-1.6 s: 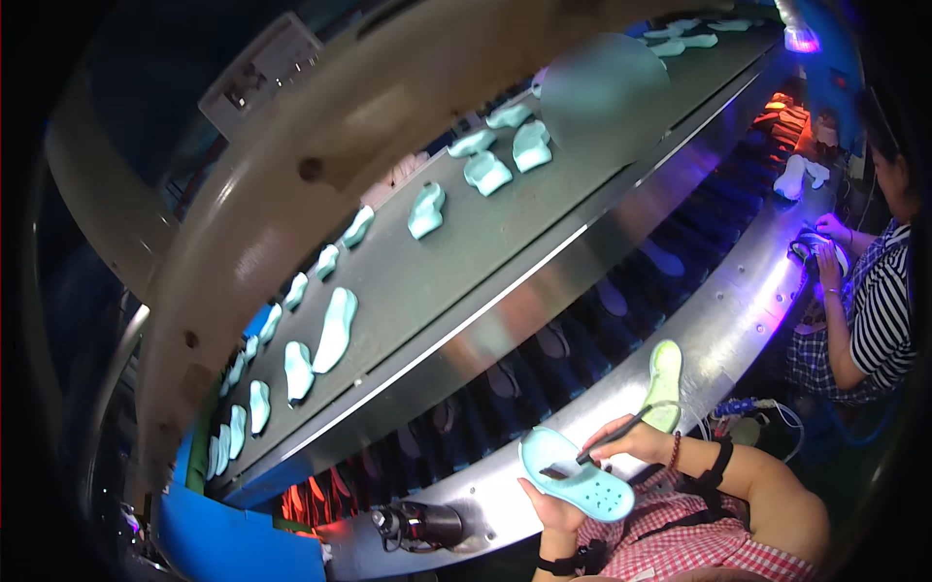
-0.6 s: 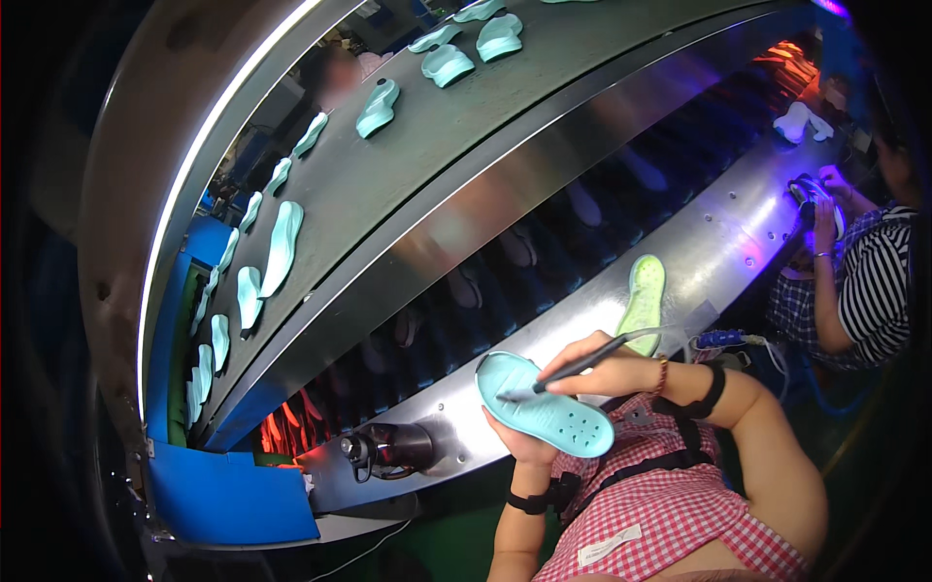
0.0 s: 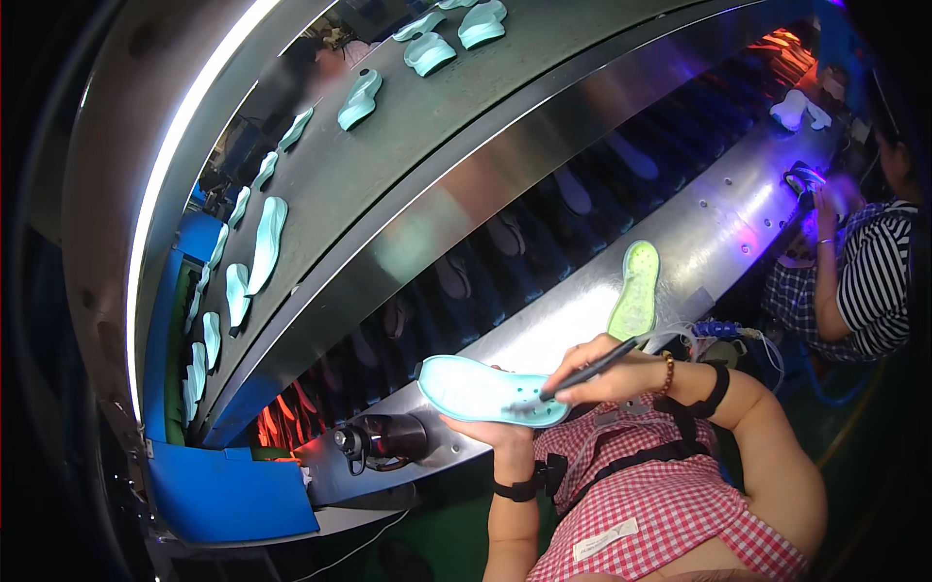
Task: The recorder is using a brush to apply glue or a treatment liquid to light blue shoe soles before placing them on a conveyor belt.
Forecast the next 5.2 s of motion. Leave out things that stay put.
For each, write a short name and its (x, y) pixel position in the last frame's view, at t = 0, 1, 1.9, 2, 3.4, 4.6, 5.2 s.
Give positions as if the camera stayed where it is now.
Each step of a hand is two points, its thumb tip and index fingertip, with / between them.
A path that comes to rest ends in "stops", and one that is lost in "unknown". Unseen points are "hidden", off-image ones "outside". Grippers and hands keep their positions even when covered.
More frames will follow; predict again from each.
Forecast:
black-handled glue brush: (582, 374) (591, 359) (628, 379) (621, 378) (605, 378) (606, 377) (627, 380)
light blue shoe sole: (491, 393) (481, 358) (565, 378) (563, 380) (537, 398) (510, 368) (515, 352)
left hand: (438, 417)/(459, 370) (447, 413)/(473, 360) (521, 396)/(551, 387) (518, 399)/(551, 388) (465, 420)/(513, 370) (483, 425)/(495, 371) (484, 412)/(510, 357)
right hand: (565, 401)/(548, 390) (576, 387)/(560, 383) (618, 407)/(595, 411) (617, 403)/(594, 406) (594, 407)/(584, 397) (603, 390)/(589, 387) (617, 403)/(598, 396)

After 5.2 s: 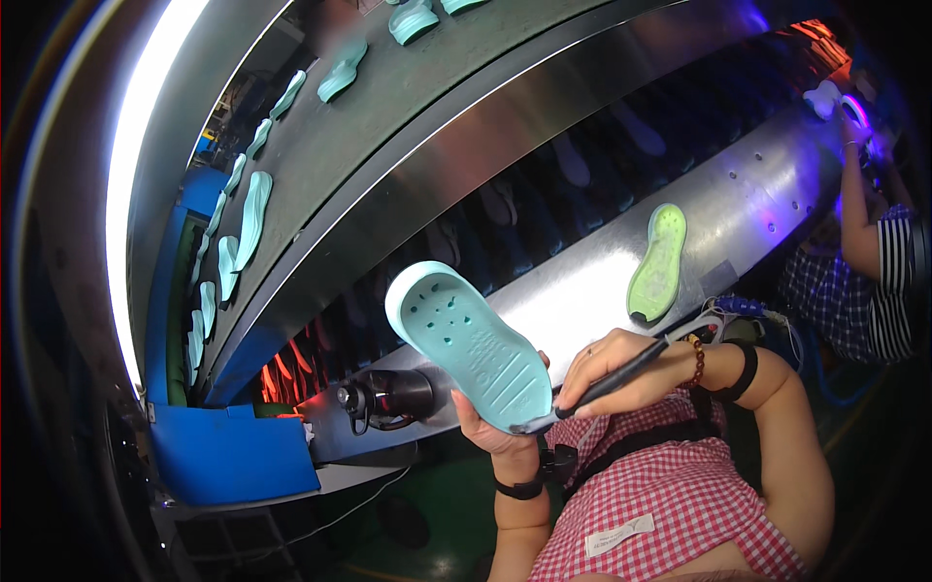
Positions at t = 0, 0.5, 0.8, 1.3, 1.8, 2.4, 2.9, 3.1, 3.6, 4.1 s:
black-handled glue brush: (600, 387) (613, 375) (630, 372) (643, 327) (617, 304) (662, 281) (662, 286) (664, 279) (644, 260) (644, 256)
light blue shoe sole: (469, 346) (552, 327) (583, 353) (578, 365) (568, 333) (504, 319) (296, 151) stops
left hand: (443, 400)/(477, 342) (496, 356)/(536, 329) (543, 360)/(573, 353) (547, 369)/(571, 365) (531, 355)/(569, 336) (456, 358)/(497, 321) (250, 225)/(297, 190) (252, 180)/(291, 173) outside/(427, 8) outside/(506, 7)
right hand: (584, 411)/(565, 400) (604, 399)/(582, 392) (629, 399)/(607, 398) (645, 356)/(625, 356) (603, 331)/(591, 325) (662, 295)/(642, 289) (661, 284)/(652, 280) (660, 279)/(650, 277) (630, 256)/(616, 257) (629, 250)/(614, 252)

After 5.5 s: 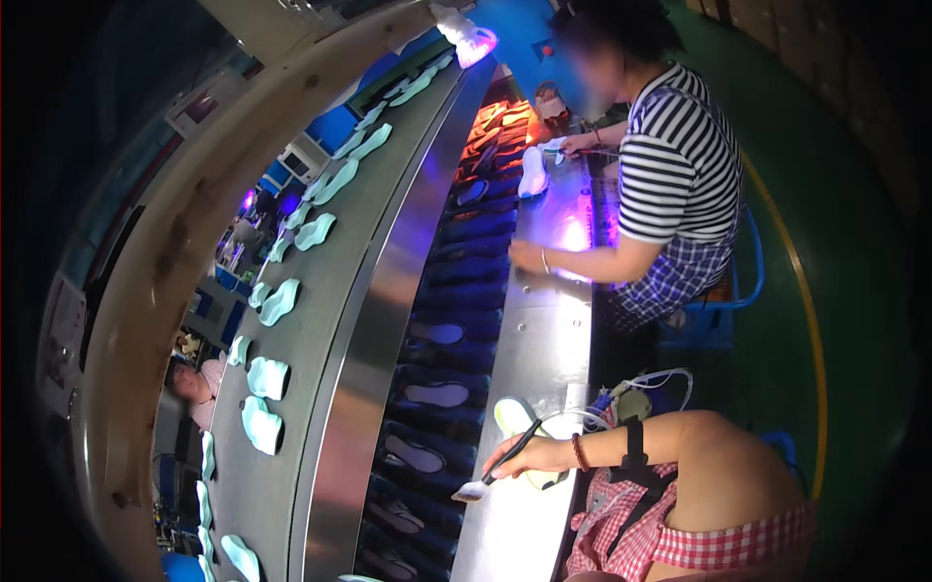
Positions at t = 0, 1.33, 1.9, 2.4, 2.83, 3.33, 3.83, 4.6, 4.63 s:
black-handled glue brush: (504, 458) (510, 533) (536, 552) (525, 537) (514, 532) (537, 545) (540, 524) (517, 521) (518, 520)
light blue shoe sole: (358, 578) (510, 562) outside outside outside (481, 548) (528, 541) (508, 565) (511, 565)
left hand: (397, 526)/(413, 499) outside/(467, 558) outside/(449, 573) outside outside outside/(481, 553) (498, 572)/(520, 547) outside/(472, 552) outside/(472, 550)
right hand: (496, 476)/(485, 472) (517, 556)/(507, 555) (541, 574)/(523, 578) (535, 560)/(518, 563) (521, 551)/(507, 554) (545, 564)/(531, 569) (550, 544)/(536, 553) (530, 543)/(516, 544) (523, 541)/(512, 540)

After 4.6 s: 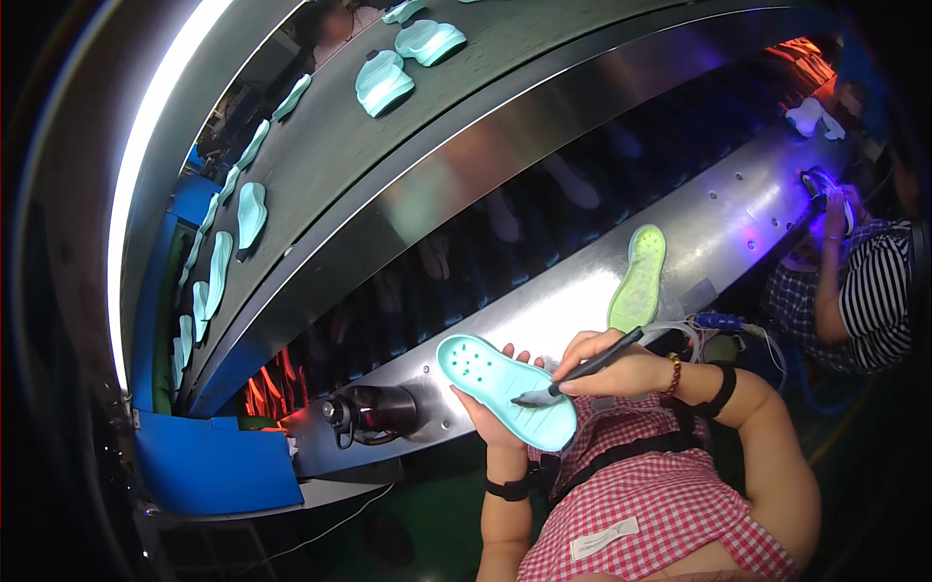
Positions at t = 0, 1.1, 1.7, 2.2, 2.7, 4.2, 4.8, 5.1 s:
black-handled glue brush: (585, 368) (625, 392) (599, 371) (619, 361) (643, 395) (620, 344) (609, 288) (604, 367)
light blue shoe sole: (505, 390) (477, 395) (475, 357) (483, 344) (523, 332) (568, 336) (562, 336) (539, 331)
left hand: (448, 390)/(493, 347) (412, 423)/(461, 354) (451, 413)/(469, 353) (465, 395)/(487, 343) (479, 370)/(517, 337) (538, 360)/(561, 339) (537, 358)/(560, 337) (516, 354)/(539, 333)
right hand: (569, 393)/(558, 382) (604, 428)/(584, 421) (586, 388)/(572, 380) (596, 395)/(579, 383) (625, 423)/(611, 416) (611, 363)/(594, 359) (595, 295)/(586, 280) (593, 377)/(581, 363)

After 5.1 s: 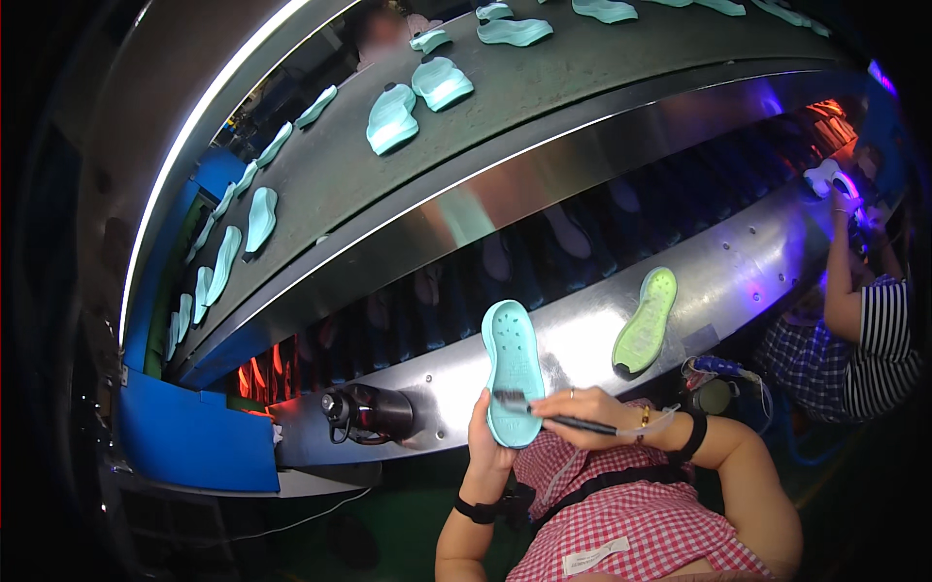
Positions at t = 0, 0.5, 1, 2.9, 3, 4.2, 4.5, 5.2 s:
black-handled glue brush: (562, 419) (624, 364) (616, 348) (568, 341) (566, 343) (607, 381) (615, 407) (606, 376)
light blue shoe sole: (511, 372) (307, 203) (311, 187) stops
light blue shoe sole: (392, 118) (392, 118) (391, 116) (558, 389) (558, 386) (517, 386) (495, 386) (504, 348)
left hand: (484, 391)/(510, 374) (276, 241)/(301, 203) (392, 141)/(367, 136) (504, 383)/(548, 354) (503, 382)/(543, 353) (452, 398)/(498, 355) (433, 404)/(471, 352) (476, 401)/(506, 352)
right hand: (550, 426)/(539, 411) (626, 372)/(609, 367) (617, 351)/(605, 346) (557, 355)/(549, 346) (555, 358)/(547, 347) (590, 416)/(578, 406) (600, 422)/(585, 412) (600, 391)/(585, 383)

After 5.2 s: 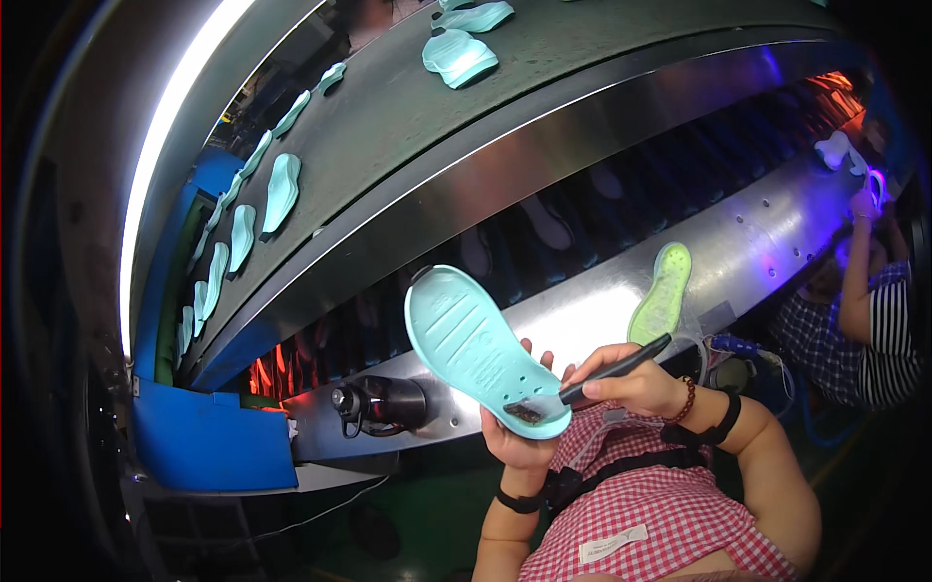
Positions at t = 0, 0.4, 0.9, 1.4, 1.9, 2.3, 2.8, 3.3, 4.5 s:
black-handled glue brush: (597, 377) (622, 411) (645, 394) (669, 414) (620, 377) (628, 382) (650, 403) (633, 395) (686, 397)
light blue shoe sole: (482, 351) (558, 352) (575, 394) (532, 394) (565, 393) (546, 392) (507, 394) (512, 348) (616, 369)
left hand: (458, 407)/(490, 351) (503, 383)/(545, 366) (517, 400)/(556, 392) (427, 415)/(488, 389) (485, 387)/(532, 347) (457, 399)/(514, 347) (419, 420)/(460, 352) (484, 399)/(507, 344) (580, 374)/(604, 366)
right hand: (590, 395)/(574, 385) (606, 433)/(587, 424) (640, 418)/(615, 417) (655, 435)/(634, 428) (604, 395)/(593, 381) (611, 414)/(596, 399) (634, 425)/(618, 417) (617, 412)/(605, 402) (679, 412)/(655, 417)

